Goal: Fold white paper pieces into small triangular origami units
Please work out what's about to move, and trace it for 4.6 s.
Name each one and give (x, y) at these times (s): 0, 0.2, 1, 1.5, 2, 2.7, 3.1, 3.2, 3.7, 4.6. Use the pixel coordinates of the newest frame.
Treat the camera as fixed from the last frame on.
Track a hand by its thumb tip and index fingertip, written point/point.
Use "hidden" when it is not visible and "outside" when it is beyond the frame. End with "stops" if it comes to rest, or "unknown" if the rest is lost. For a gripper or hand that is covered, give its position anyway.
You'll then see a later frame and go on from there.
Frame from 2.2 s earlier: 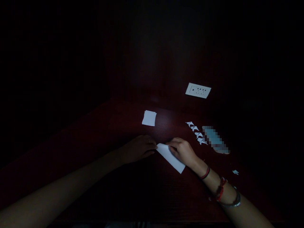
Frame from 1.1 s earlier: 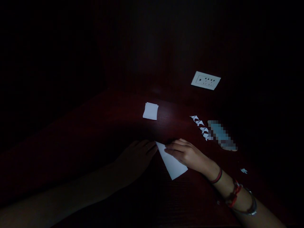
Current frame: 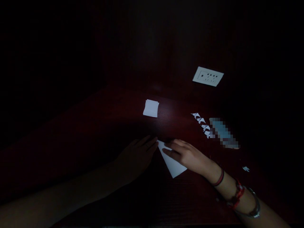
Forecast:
white paper sheet: (172, 161) (172, 161) (174, 163) (175, 161) (176, 160) (177, 161) (175, 160) (175, 160) (172, 164) (174, 167)
left hand: (150, 155)/(159, 146) (150, 155)/(159, 146) (153, 155)/(161, 147) (153, 154)/(161, 147) (153, 154)/(160, 145) (153, 156)/(161, 147) (152, 157)/(161, 147) (152, 156)/(161, 147) (159, 149)/(160, 145) (161, 146)/(163, 147)
right hand: (170, 155)/(166, 153) (170, 155)/(165, 153) (176, 152)/(162, 148) (172, 150)/(163, 147) (173, 148)/(162, 143) (173, 148)/(161, 142) (178, 150)/(169, 147) (180, 150)/(172, 149) (178, 146)/(172, 142) (169, 148)/(166, 149)

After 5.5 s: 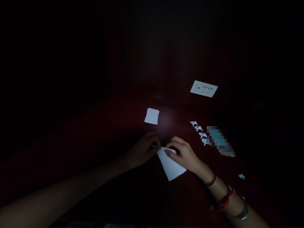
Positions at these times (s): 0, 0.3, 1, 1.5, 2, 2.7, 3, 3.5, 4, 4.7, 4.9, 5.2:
white paper sheet: (172, 165) (172, 164) (170, 162) (170, 172) (164, 156) (166, 159) (164, 160) (161, 159) stops
left hand: (159, 146)/(159, 148) (159, 146)/(160, 147) (158, 141)/(160, 141) (159, 145)/(161, 146) (152, 135)/(154, 137) (161, 167)/(169, 155) (152, 161)/(166, 158) (152, 159)/(164, 155) stops
right hand: (169, 150)/(168, 149) (170, 150)/(168, 152) (170, 148)/(168, 149) (170, 151)/(168, 153) (175, 145)/(173, 144) (171, 146)/(172, 147) (172, 146)/(170, 141) (173, 151)/(168, 153) (174, 155)/(169, 158) (175, 154)/(168, 157) (172, 153)/(167, 151) (172, 154)/(166, 151)

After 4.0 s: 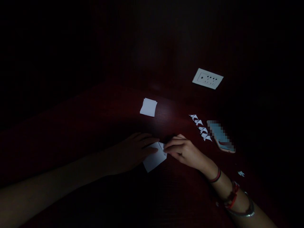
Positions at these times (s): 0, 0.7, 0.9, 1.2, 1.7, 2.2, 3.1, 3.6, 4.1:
right hand: (170, 153)/(163, 156) (171, 151)/(163, 154) (168, 150)/(162, 148) (167, 151)/(161, 147) (167, 150)/(160, 148) (166, 150)/(160, 148) (165, 150)/(157, 147) (164, 148)/(156, 144) (170, 147)/(165, 148)

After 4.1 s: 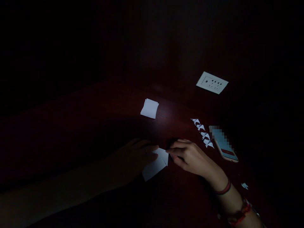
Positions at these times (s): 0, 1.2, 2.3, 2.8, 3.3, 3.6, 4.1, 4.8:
white paper sheet: (155, 164) (155, 177) (153, 169) (155, 170) (167, 156) (162, 167) (157, 172) (156, 172)
left hand: (144, 162)/(159, 158) (154, 154)/(156, 154) (155, 149)/(156, 152) (158, 152)/(161, 153) (150, 149)/(152, 151) (155, 150)/(160, 146) (157, 153)/(160, 154) (156, 153)/(158, 152)
right hand: (173, 157)/(167, 157) (167, 155)/(164, 157) (183, 150)/(182, 151) (173, 153)/(169, 154) (187, 146)/(183, 147) (179, 150)/(175, 151) (173, 153)/(169, 153) (168, 166)/(163, 158)

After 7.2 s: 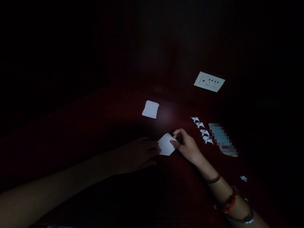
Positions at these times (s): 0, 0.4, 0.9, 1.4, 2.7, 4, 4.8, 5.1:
white paper sheet: (166, 145) (165, 150) (163, 151) (163, 151) (166, 151) (163, 143) (159, 147) (162, 143)
left hand: (156, 163)/(163, 154) (153, 158)/(160, 153) (152, 159)/(159, 154) (152, 160)/(160, 152) (154, 158)/(161, 152) (156, 140)/(160, 141) (157, 142)/(158, 143) (157, 140)/(157, 141)
right hand: (173, 141)/(173, 134) (176, 145)/(171, 145) (176, 156)/(166, 155) (176, 155)/(166, 154) (185, 151)/(177, 153) (177, 142)/(176, 141) (172, 141)/(171, 141) (172, 138)/(171, 140)

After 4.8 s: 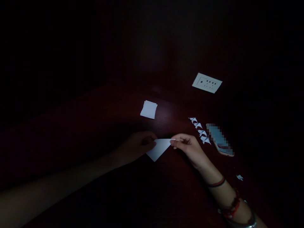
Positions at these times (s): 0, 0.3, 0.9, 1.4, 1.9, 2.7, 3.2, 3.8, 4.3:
white paper sheet: (158, 148) (161, 143) (155, 154) (157, 148) (156, 143) (160, 160) (156, 146) (161, 142) (160, 147)
left hand: (156, 142)/(157, 144) (156, 141)/(156, 142) (161, 140)/(161, 140) (154, 127)/(154, 132) (149, 124)/(151, 126) (160, 138)/(161, 141) (153, 126)/(155, 130) (159, 132)/(161, 137) (155, 136)/(157, 134)
right hand: (171, 142)/(170, 142) (171, 138)/(170, 140) (165, 143)/(164, 146) (166, 146)/(165, 149) (169, 146)/(169, 149) (166, 144)/(163, 146) (170, 148)/(168, 150) (169, 144)/(164, 144) (170, 145)/(163, 143)

